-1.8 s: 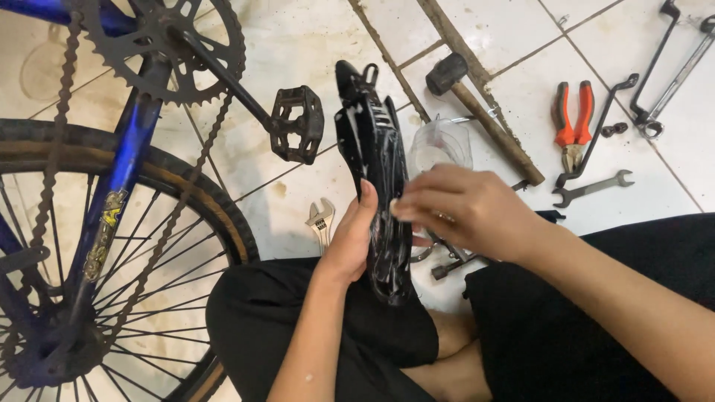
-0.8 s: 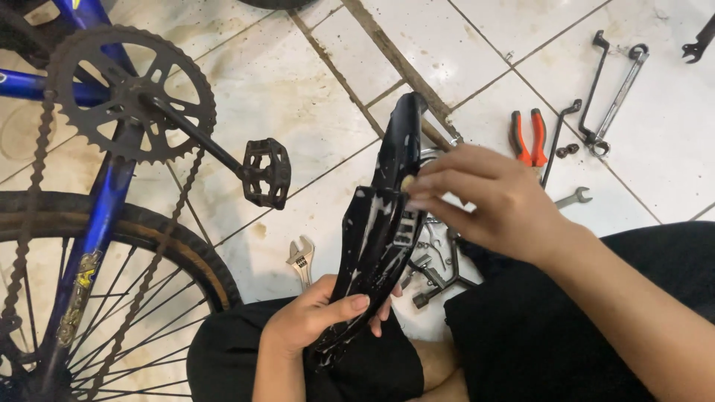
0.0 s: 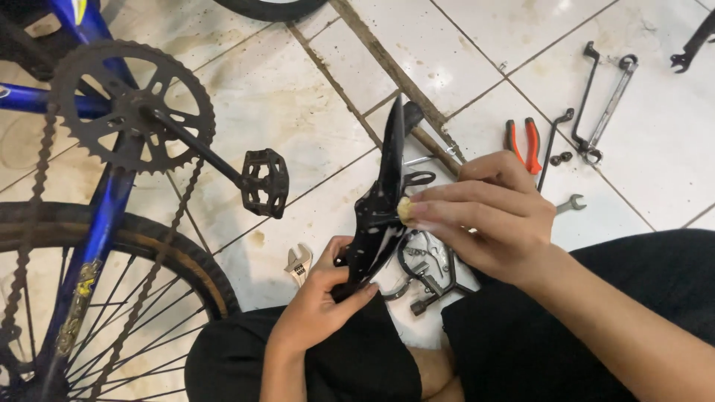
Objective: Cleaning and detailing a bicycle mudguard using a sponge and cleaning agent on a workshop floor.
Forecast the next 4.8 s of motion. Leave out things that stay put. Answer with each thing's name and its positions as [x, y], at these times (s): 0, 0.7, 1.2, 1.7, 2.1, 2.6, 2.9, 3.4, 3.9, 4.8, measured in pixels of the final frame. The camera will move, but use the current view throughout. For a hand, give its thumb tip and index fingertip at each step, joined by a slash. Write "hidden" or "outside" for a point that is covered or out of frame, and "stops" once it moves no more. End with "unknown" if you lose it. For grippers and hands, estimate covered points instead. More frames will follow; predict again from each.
black plastic mudguard: [378, 210] [372, 207] [374, 214] [370, 248] [372, 256] [368, 256] [353, 248] [357, 251] [352, 248] [339, 239]
small yellow sponge: [406, 209] [398, 178] [411, 182] [426, 153] [405, 180] [411, 144] [401, 157] [402, 172] [392, 193] [361, 235]
left hand: [375, 293]/[364, 300] [365, 284]/[361, 284] [370, 293]/[358, 298] [362, 341]/[387, 301] [357, 354]/[382, 300] [355, 344]/[379, 300] [340, 345]/[372, 269] [334, 336]/[370, 277] [331, 330]/[366, 259] [315, 294]/[357, 241]
right hand: [415, 223]/[414, 209] [400, 184]/[404, 183] [414, 192]/[413, 186] [436, 164]/[434, 152] [419, 192]/[408, 185] [419, 147]/[406, 138] [412, 169]/[398, 154] [412, 179]/[403, 170] [411, 201]/[390, 195] [371, 245]/[361, 237]

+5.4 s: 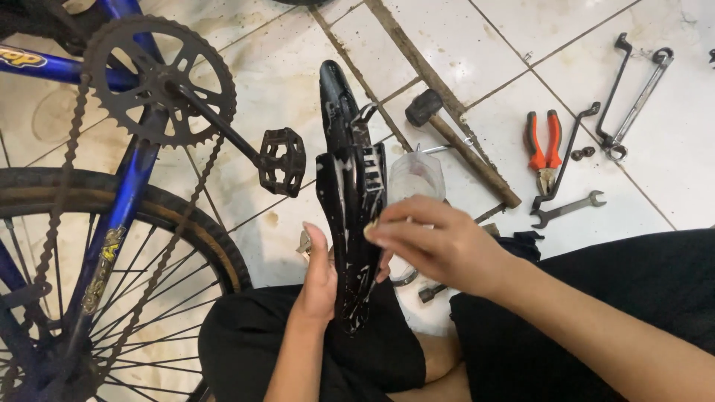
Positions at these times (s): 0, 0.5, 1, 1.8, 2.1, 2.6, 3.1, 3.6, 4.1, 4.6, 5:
black plastic mudguard: [353, 199] [373, 189] [352, 188] [347, 188] [352, 185] [363, 192] [366, 195] [367, 196] [348, 185] [278, 186] [238, 198]
small yellow sponge: [371, 231] [369, 231] [385, 201] [386, 203] [368, 214] [373, 189] [376, 174] [377, 181] [356, 239] [355, 277] [343, 252]
left hand: [306, 228]/[383, 223] [367, 249]/[384, 253] [390, 256]/[322, 199] [362, 227]/[337, 186] [359, 231]/[330, 183] [339, 214]/[337, 176] [358, 220]/[343, 172] [357, 221]/[343, 174] [329, 216]/[313, 179] [270, 217]/[294, 189] [253, 227]/[283, 194]
right hand: [383, 240]/[375, 235] [384, 240]/[374, 238] [389, 201]/[387, 199] [388, 202]/[388, 194] [373, 221]/[372, 212] [381, 194]/[376, 190] [378, 181]/[380, 181] [380, 188]/[383, 191] [356, 248]/[360, 244] [359, 284]/[362, 283] [355, 260]/[352, 257]

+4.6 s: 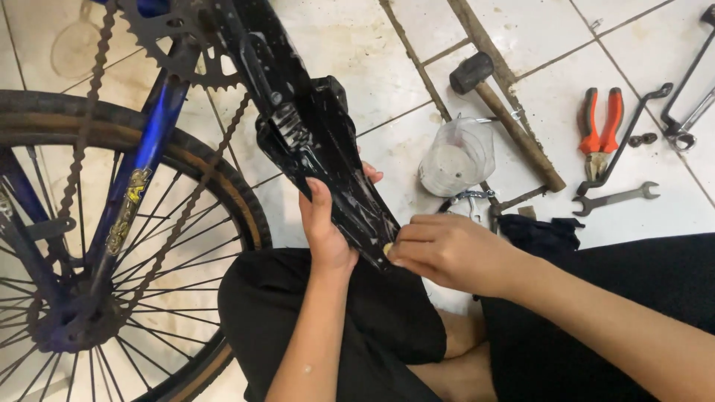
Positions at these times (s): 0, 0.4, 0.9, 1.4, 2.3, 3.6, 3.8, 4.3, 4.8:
black plastic mudguard: [313, 143] [269, 152] [278, 154] [281, 157] [321, 155] [416, 194] [416, 192] [428, 197] [433, 203]
small yellow sponge: [389, 250] [379, 222] [383, 218] [381, 213] [385, 215] [405, 202] [404, 201] [434, 151] [425, 196]
left hand: [303, 177]/[329, 148] [285, 187]/[318, 152] [291, 191]/[324, 154] [304, 191]/[329, 158] [307, 199]/[374, 173] [382, 191]/[401, 184] [380, 194]/[397, 184] [400, 206]/[419, 165] [411, 216]/[414, 165]
right hand: [393, 257]/[396, 257] [392, 231]/[388, 228] [389, 223]/[387, 221] [391, 221]/[386, 218] [396, 222]/[390, 221] [408, 214]/[427, 224] [412, 210]/[423, 218] [439, 164]/[440, 163] [428, 201]/[433, 205]

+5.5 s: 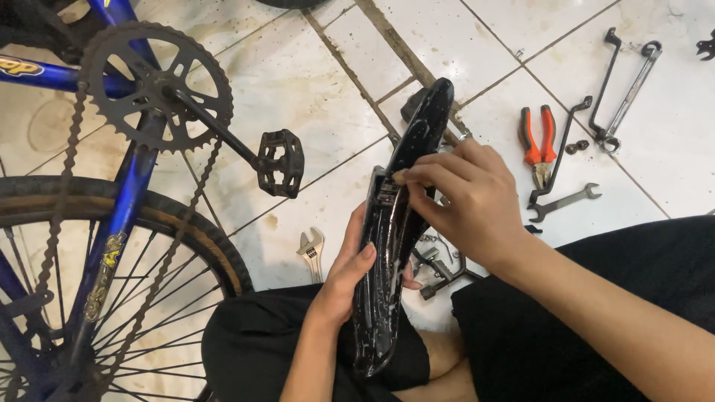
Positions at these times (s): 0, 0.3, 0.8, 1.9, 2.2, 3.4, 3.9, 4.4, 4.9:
black plastic mudguard: [389, 226] [387, 225] [387, 225] [374, 245] [378, 240] [388, 247] [385, 238] [378, 236] [373, 228]
small yellow sponge: [399, 178] [385, 204] [401, 170] [398, 180] [369, 221] [392, 201] [385, 216] [379, 232] [373, 246]
left hand: [369, 246]/[383, 195] [367, 249]/[380, 196] [366, 243]/[378, 194] [349, 246]/[394, 246] [382, 304]/[365, 256] [371, 256]/[402, 211] [366, 260]/[392, 213] [358, 262]/[382, 209] [356, 255]/[365, 198]
right hand: [412, 178]/[411, 179] [394, 198]/[399, 204] [408, 173]/[414, 172] [407, 196]/[400, 185] [376, 234]/[378, 235] [406, 212]/[394, 203] [380, 218]/[378, 218] [394, 213]/[396, 215] [379, 240]/[380, 246]

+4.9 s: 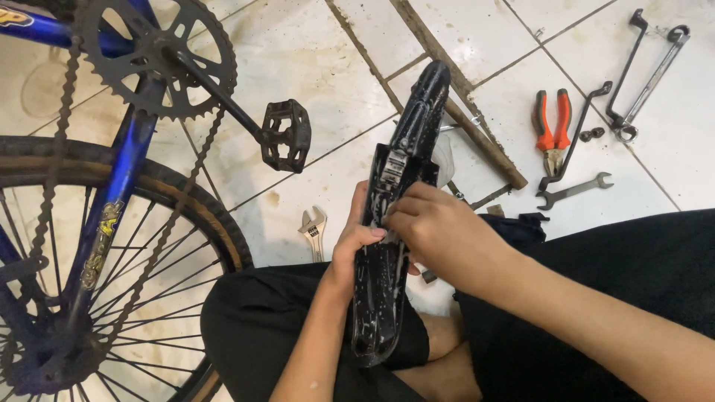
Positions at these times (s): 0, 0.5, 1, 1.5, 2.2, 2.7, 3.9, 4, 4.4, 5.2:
black plastic mudguard: [390, 210] [353, 170] [280, 164] [273, 167] [236, 173] [247, 168] [257, 169] [259, 169] [256, 171] [263, 175]
small yellow sponge: [391, 229] [373, 223] [354, 258] [321, 236] [416, 157] [412, 172] [428, 166] [428, 162] [417, 156] [422, 157]
left hand: [372, 238]/[381, 178] [351, 223]/[342, 174] [312, 206]/[285, 161] [278, 201]/[287, 170] [273, 197]/[276, 164] [287, 195]/[296, 163] [283, 190]/[298, 170] [284, 189]/[299, 170] [280, 198]/[313, 171] [287, 193]/[298, 175]
right hand: [399, 223]/[399, 229] [383, 226]/[381, 225] [364, 259]/[358, 259] [330, 240]/[328, 241] [426, 163]/[416, 155] [438, 160]/[421, 164] [440, 172]/[433, 169] [437, 167]/[431, 163] [422, 164]/[402, 143] [430, 153]/[418, 160]

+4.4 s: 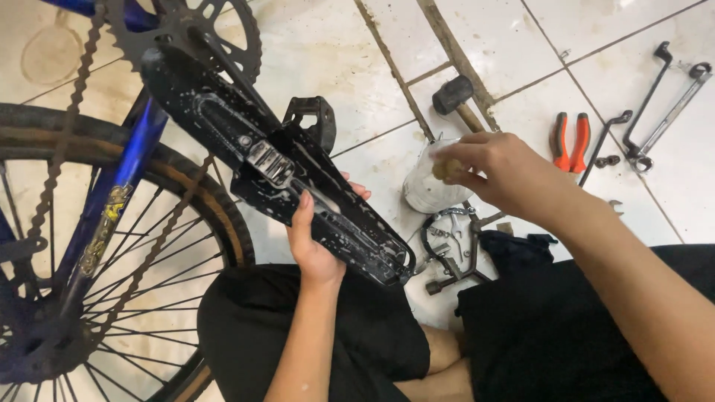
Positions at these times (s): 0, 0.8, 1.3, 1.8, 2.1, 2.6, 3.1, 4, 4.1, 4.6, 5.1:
black plastic mudguard: [281, 170] [288, 174] [278, 180] [268, 184] [262, 185] [258, 185] [256, 185] [258, 184] [261, 183] [267, 155] [351, 79]
small yellow sponge: [446, 170] [450, 172] [445, 163] [447, 165] [443, 171] [446, 162] [448, 170] [445, 174] [444, 176] [457, 168] [467, 156]
left hand: [304, 200]/[338, 175] [311, 196]/[323, 178] [328, 202]/[329, 173] [324, 248]/[318, 174] [326, 251]/[312, 174] [331, 249]/[306, 175] [332, 245]/[302, 175] [330, 240]/[304, 179] [329, 242]/[306, 173] [351, 246]/[327, 144] [433, 187]/[374, 78]
right hand: [450, 179]/[432, 155] [458, 168]/[446, 174] [456, 166]/[442, 166] [459, 168]/[441, 160] [457, 168]/[439, 173] [463, 158]/[441, 160] [457, 174]/[444, 172] [455, 175]/[440, 172] [455, 178]/[441, 174] [460, 179]/[454, 167] [475, 168]/[464, 154]

